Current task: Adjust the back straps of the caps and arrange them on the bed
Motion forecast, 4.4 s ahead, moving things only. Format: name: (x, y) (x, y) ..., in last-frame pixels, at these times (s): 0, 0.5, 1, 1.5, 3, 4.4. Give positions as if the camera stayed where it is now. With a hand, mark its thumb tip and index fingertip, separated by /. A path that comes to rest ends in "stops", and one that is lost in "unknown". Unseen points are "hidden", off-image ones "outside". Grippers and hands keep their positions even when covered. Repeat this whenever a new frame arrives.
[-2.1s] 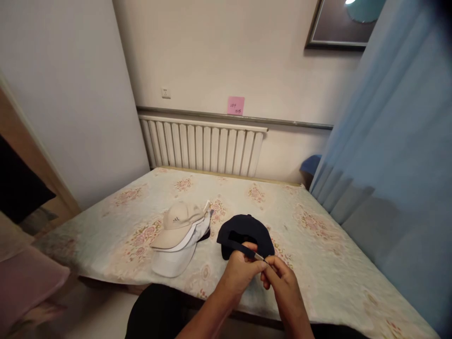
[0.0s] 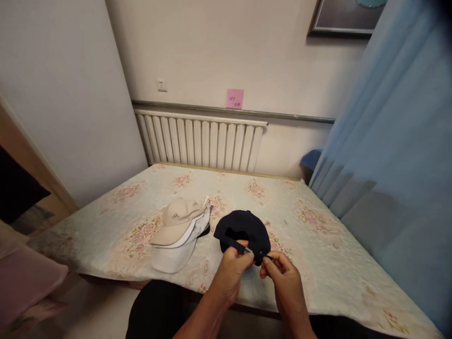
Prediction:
navy blue baseball cap: (242, 231) (240, 231) (238, 231) (238, 233) (234, 231) (257, 259)
left hand: (257, 254)/(256, 247) (247, 247)/(247, 246) (245, 248)/(244, 247) (250, 253)/(242, 247) (246, 251)/(241, 251) (249, 259)/(247, 253)
right hand: (264, 256)/(264, 260) (262, 261)/(264, 259) (255, 263)/(257, 261) (256, 260)/(258, 265) (261, 263)/(260, 263) (265, 270)/(265, 270)

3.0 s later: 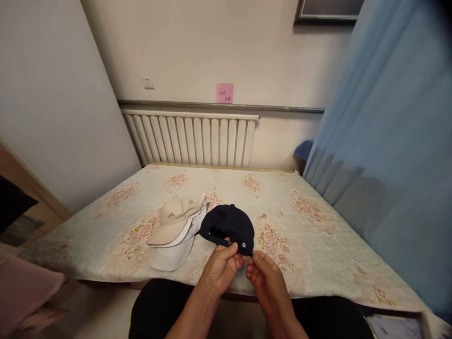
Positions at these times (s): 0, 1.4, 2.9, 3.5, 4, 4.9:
navy blue baseball cap: (227, 226) (250, 251) (257, 256) (254, 258) stops
left hand: (240, 244)/(235, 244) (242, 251)/(240, 246) (240, 265)/(243, 260) (241, 265)/(239, 265) (239, 262)/(236, 268) (235, 264)/(233, 268)
right hand: (255, 254)/(254, 254) (258, 260)/(258, 261) (253, 256)/(261, 269) (249, 259)/(256, 274) (247, 258)/(253, 273) (242, 265)/(248, 280)

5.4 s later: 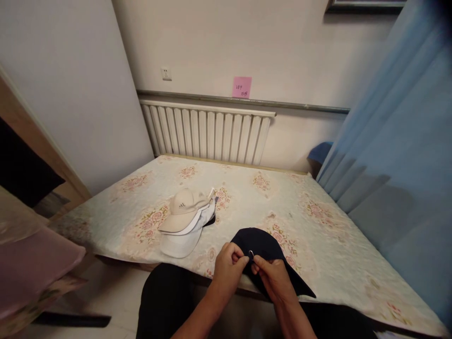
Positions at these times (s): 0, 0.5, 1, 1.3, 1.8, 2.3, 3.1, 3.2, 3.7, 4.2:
navy blue baseball cap: (261, 255) (259, 252) (256, 256) (252, 254) (252, 253) (250, 251) (247, 255) (246, 255) (246, 257) (246, 250)
left hand: (244, 257)/(242, 259) (249, 265)/(252, 259) (244, 252)/(242, 248) (246, 251)/(242, 250) (245, 249)/(240, 244) (243, 247)/(240, 247) (241, 246)/(236, 248) (241, 246)/(236, 249) (237, 243)/(234, 239) (228, 226)/(236, 224)
right hand: (254, 255)/(257, 270) (258, 251)/(262, 267) (258, 250)/(260, 262) (257, 250)/(262, 262) (255, 261)/(260, 261) (249, 255)/(254, 256) (251, 258)/(255, 262) (251, 257)/(252, 260) (250, 254)/(254, 263) (246, 274)/(242, 267)

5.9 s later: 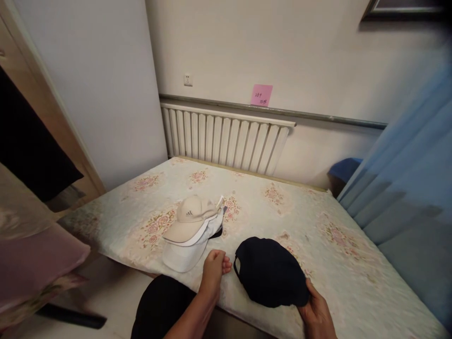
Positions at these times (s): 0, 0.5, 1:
left hand: (227, 252)/(226, 257) (240, 257)/(242, 258) (228, 262)/(226, 261)

